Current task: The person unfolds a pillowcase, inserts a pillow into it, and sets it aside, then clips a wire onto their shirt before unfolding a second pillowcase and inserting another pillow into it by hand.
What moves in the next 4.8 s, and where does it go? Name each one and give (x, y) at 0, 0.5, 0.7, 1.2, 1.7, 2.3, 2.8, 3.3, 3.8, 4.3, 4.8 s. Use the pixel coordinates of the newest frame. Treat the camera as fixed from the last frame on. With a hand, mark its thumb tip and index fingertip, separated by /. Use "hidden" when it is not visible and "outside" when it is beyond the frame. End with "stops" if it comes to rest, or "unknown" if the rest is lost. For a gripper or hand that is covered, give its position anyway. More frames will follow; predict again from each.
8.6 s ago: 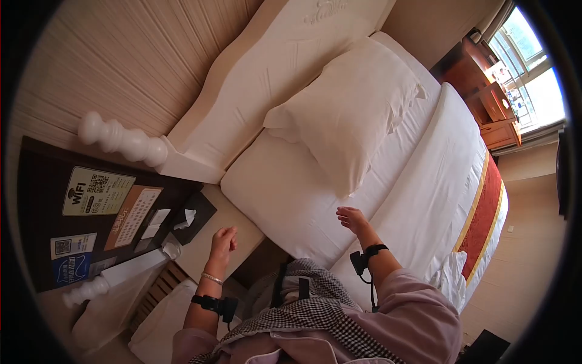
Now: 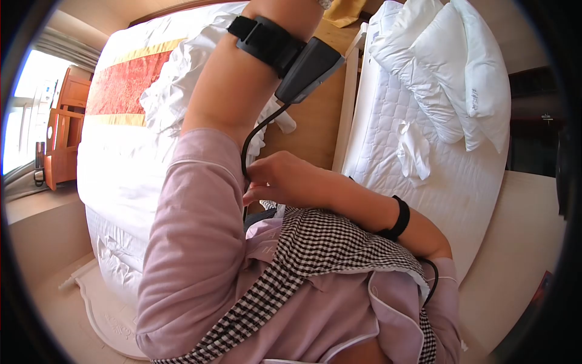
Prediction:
white pillowcase with red lettering: (415, 150) (415, 150) (415, 150) (415, 150) (415, 150) (417, 148) (443, 149) (499, 158) (497, 216) (463, 278) (440, 286)

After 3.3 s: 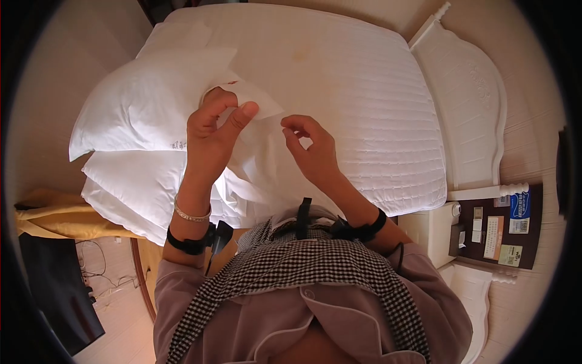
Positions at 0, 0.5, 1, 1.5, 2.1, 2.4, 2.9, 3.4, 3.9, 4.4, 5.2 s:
white pillowcase with red lettering: (255, 136) (339, 128) (413, 150) (417, 153) (419, 155) (416, 157) (412, 137) (413, 143) (432, 138) (415, 77) (381, 101)
left hand: (255, 107)/(248, 108) (446, 93)/(438, 88) (506, 122)/(501, 120) (452, 115)/(447, 98) (455, 114)/(459, 109) (481, 130)/(478, 130) (463, 102)/(467, 97) (438, 89)/(457, 80) (396, 33)/(404, 27) outside (348, 142)/(349, 139)
right hand: (287, 131)/(288, 118) (382, 130)/(376, 124) (441, 142)/(439, 137) (475, 145)/(464, 149) (484, 139)/(474, 131) (463, 139)/(477, 124) (464, 128)/(463, 127) (482, 162)/(484, 158) (506, 169)/(513, 161) (505, 62)/(503, 56) (423, 145)/(420, 142)

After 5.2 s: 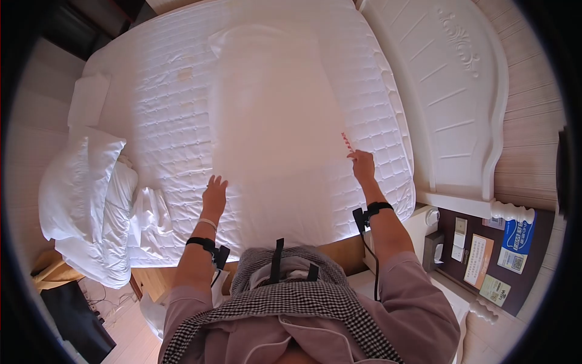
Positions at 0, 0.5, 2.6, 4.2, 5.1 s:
white pillowcase with red lettering: (277, 105) (288, 115) (271, 120) (286, 61) (276, 105)
left hand: (220, 186)/(225, 179) (274, 199)/(278, 175) (240, 168)/(239, 165) (142, 57)/(153, 46) (222, 180)/(222, 184)
right hand: (355, 157)/(349, 154) (364, 154)/(353, 145) (314, 157)/(317, 160) (414, 34)/(408, 40) (362, 154)/(359, 159)

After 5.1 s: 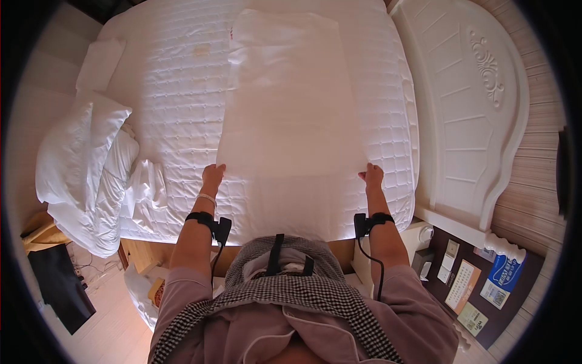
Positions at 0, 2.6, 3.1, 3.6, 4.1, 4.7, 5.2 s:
white pillowcase with red lettering: (291, 96) (266, 141) stops
white pillowcase: (145, 189) (145, 189) (145, 189) (153, 185) (119, 218) (109, 244) (110, 233)
left hand: (224, 163)/(223, 167) (73, 313)/(72, 308) (126, 242)/(129, 241) (147, 202)/(145, 198) (98, 218)/(103, 221) (66, 260)/(70, 257) (62, 264)/(66, 263)
right hand: (369, 160)/(366, 164) (141, 340)/(141, 335) (134, 222)/(138, 221) (170, 228)/(175, 229) (124, 239)/(126, 224) (97, 269)/(96, 255) (100, 265)/(103, 258)

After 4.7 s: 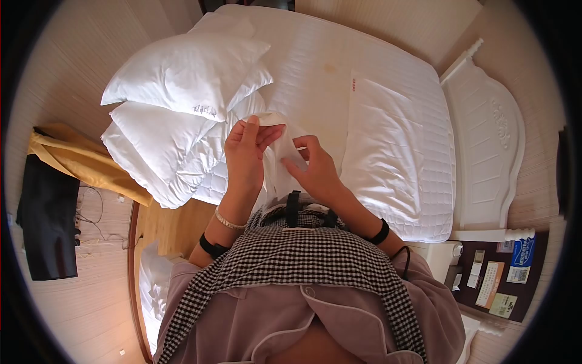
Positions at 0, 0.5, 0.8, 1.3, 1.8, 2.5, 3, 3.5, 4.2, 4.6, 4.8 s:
white pillowcase: (277, 155) (284, 145) (309, 167) (282, 156) (270, 174) stops
white pillow with dark lettering: (186, 75) (186, 75) (186, 75) (186, 75) (171, 73) (190, 87) (172, 43) (289, 75) (450, 165) (425, 127) (404, 125)
left hand: (255, 115)/(267, 116) (256, 109)/(268, 113) (306, 145)/(303, 127) (258, 132)/(263, 124) (199, 155)/(198, 150) (164, 106)/(167, 105) (177, 119)/(178, 110) (231, 113)/(242, 110) (439, 174)/(428, 168) (411, 116)/(400, 115) (385, 126)/(370, 123)
right hand: (287, 158)/(296, 141) (308, 150)/(312, 146) (314, 123)/(309, 133) (294, 131)/(290, 135) (214, 87)/(220, 100) (238, 184)/(246, 181) (268, 82)/(264, 85) (355, 108)/(355, 108) (469, 169)/(458, 171) (435, 118)/(428, 124) (413, 127)/(414, 139)

